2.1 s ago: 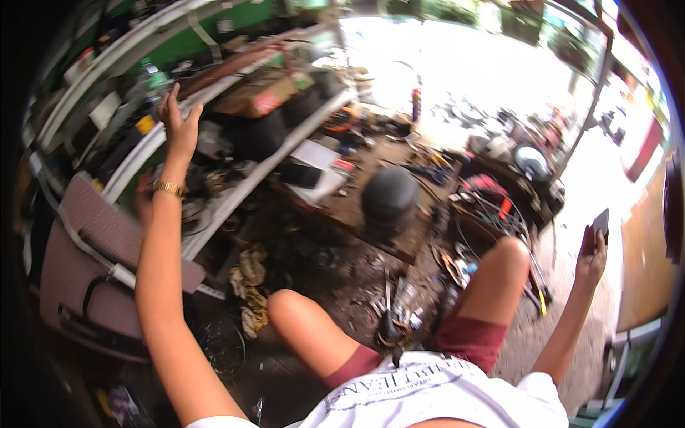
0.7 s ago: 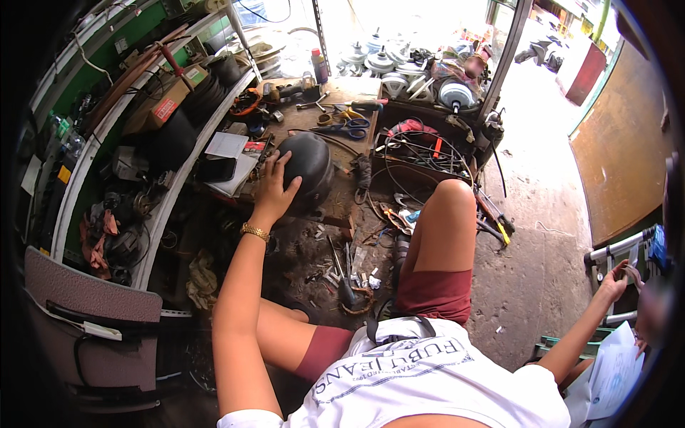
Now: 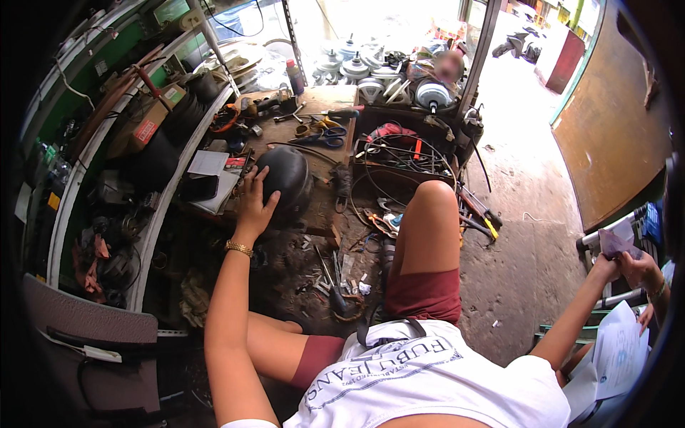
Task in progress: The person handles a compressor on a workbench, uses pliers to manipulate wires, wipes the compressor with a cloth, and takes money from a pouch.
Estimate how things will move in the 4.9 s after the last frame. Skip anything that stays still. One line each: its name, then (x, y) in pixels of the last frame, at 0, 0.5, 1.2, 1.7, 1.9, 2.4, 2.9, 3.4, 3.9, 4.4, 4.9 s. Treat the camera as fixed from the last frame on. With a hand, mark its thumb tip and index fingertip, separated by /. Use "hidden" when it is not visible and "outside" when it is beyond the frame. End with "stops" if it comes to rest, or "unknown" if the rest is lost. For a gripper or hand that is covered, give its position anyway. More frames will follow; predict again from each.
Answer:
purple banknote: (618, 239) (618, 245) (602, 233) (316, 178) (286, 199) (282, 219) (229, 209) (176, 225) (91, 193) (68, 204) (61, 199)
left hand: (278, 192)/(267, 168) (278, 192)/(267, 168) (289, 191)/(270, 165) (327, 199)/(319, 190) (287, 205)/(284, 201) (258, 213)/(273, 203) (215, 213)/(216, 201) (169, 226)/(171, 218) (50, 235)/(42, 227) (52, 236)/(45, 233) (45, 229)/(38, 220)
right hand: (623, 254)/(623, 245) (624, 251)/(623, 243) (592, 209)/(588, 203) (340, 150)/(332, 150) (305, 185)/(298, 175) (289, 199)/(284, 203) (229, 204)/(228, 199) (184, 220)/(177, 202) (96, 192)/(91, 189) (76, 207)/(69, 197) (66, 195)/(62, 187)

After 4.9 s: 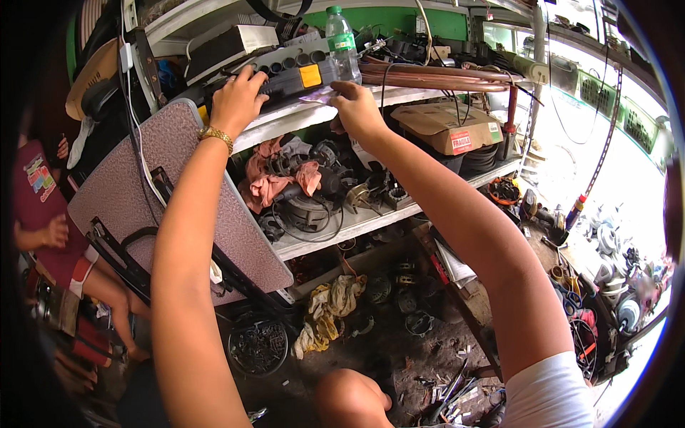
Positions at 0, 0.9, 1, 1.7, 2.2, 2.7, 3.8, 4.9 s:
bow hacksaw with black handle: (560, 348) (560, 348) (560, 348) (557, 328) (566, 343) (584, 354) (578, 348) (584, 365)
black socket set case with yellow latches: (272, 87) (295, 100) stops
left hand: (263, 97)/(263, 79) (332, 170)/(331, 133) (369, 204)/(371, 169) (541, 318)/(552, 295) (539, 315)/(550, 293) stops
right hand: (332, 101)/(329, 87) (466, 412)/(463, 403) (479, 413)/(477, 404) (540, 331)/(547, 331) (548, 346)/(549, 341) (556, 360)/(557, 358) (566, 353)/(569, 340) (552, 381)/(560, 365)

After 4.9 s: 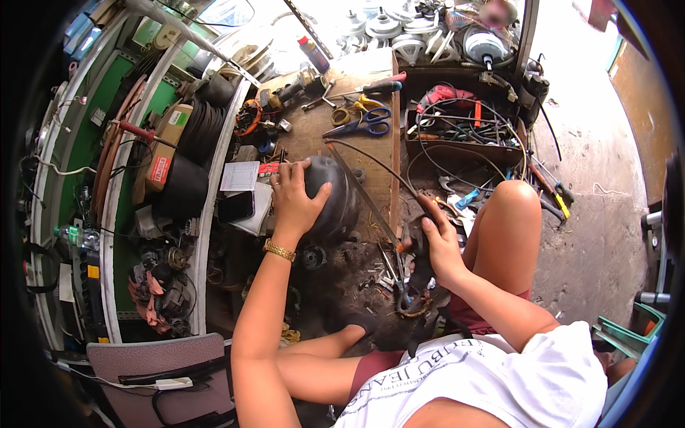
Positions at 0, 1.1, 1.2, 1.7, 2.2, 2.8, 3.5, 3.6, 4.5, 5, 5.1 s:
black dome-shaped compressor: (329, 199) (333, 190) (323, 196) (326, 193) (327, 197) (328, 194) (323, 196) (316, 194) (295, 202) stops
bow hacksaw with black handle: (387, 201) (376, 163) (363, 163) (372, 164) (358, 158) (383, 180) (392, 176) (391, 177) (337, 184) (306, 171) (313, 189)
left hand: (327, 185)/(308, 161) (332, 179)/(308, 155) (329, 176)/(305, 154) (327, 168)/(300, 154) (332, 172)/(302, 155) (329, 170)/(302, 155) (332, 184)/(313, 159) (325, 183)/(307, 159) (280, 176)/(265, 168) (276, 176)/(259, 174) (274, 179)/(257, 176)
right hand: (419, 211)/(414, 187) (405, 171)/(400, 153) (399, 161)/(395, 148) (405, 163)/(395, 150) (393, 161)/(384, 142) (422, 194)/(417, 177) (410, 200)/(412, 173) (412, 203)/(413, 175) (368, 210)/(365, 183) (339, 188)/(330, 165) (351, 207)/(342, 182)

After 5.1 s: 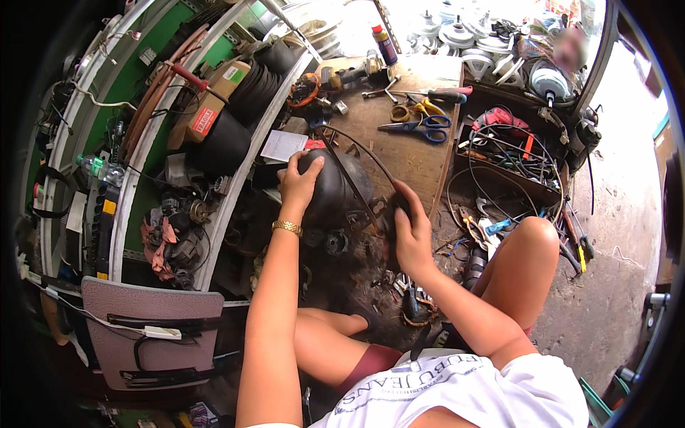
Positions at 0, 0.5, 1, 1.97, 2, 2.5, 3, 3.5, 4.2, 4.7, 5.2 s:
bow hacksaw with black handle: (367, 182) (369, 193) (354, 160) (341, 148) (342, 153) (354, 175) (364, 191) (367, 201) (339, 165) (416, 162) (411, 163)
right hand: (397, 209)/(395, 181) (395, 223)/(396, 195) (380, 202)/(382, 171) (368, 172)/(366, 144) (376, 183)/(374, 153) (386, 203)/(384, 174) (398, 217)/(396, 185) (401, 231)/(398, 197) (374, 179)/(372, 152) (391, 215)/(399, 200) (381, 210)/(391, 203)

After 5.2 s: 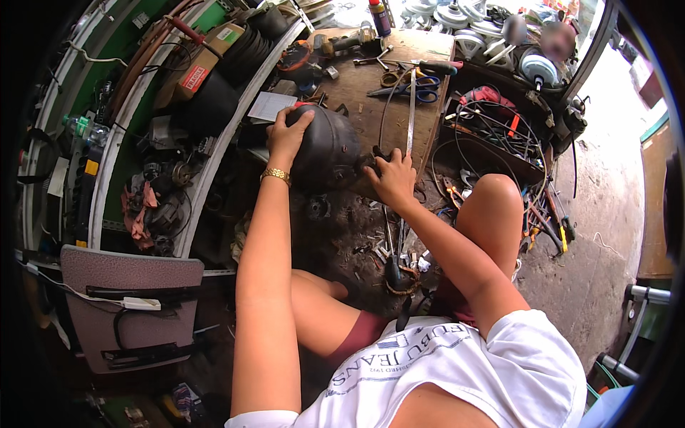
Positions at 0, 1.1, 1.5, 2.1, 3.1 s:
black dome-shaped compressor: (323, 147) (352, 162) (350, 159) (342, 172) (357, 162)
bow hacksaw with black handle: (397, 126) (430, 122) (387, 119) stops
grey-beige cloth: hidden hidden hidden (503, 265) (583, 187)
left hand: (309, 115)/(293, 109) (342, 133)/(313, 126) (336, 134)/(311, 126) (322, 145)/(313, 129) (345, 127)/(337, 114)
right hand: (366, 171)/(376, 165) (425, 161)/(422, 151) (411, 152)/(393, 136) (488, 238)/(495, 238) (608, 148)/(600, 137)

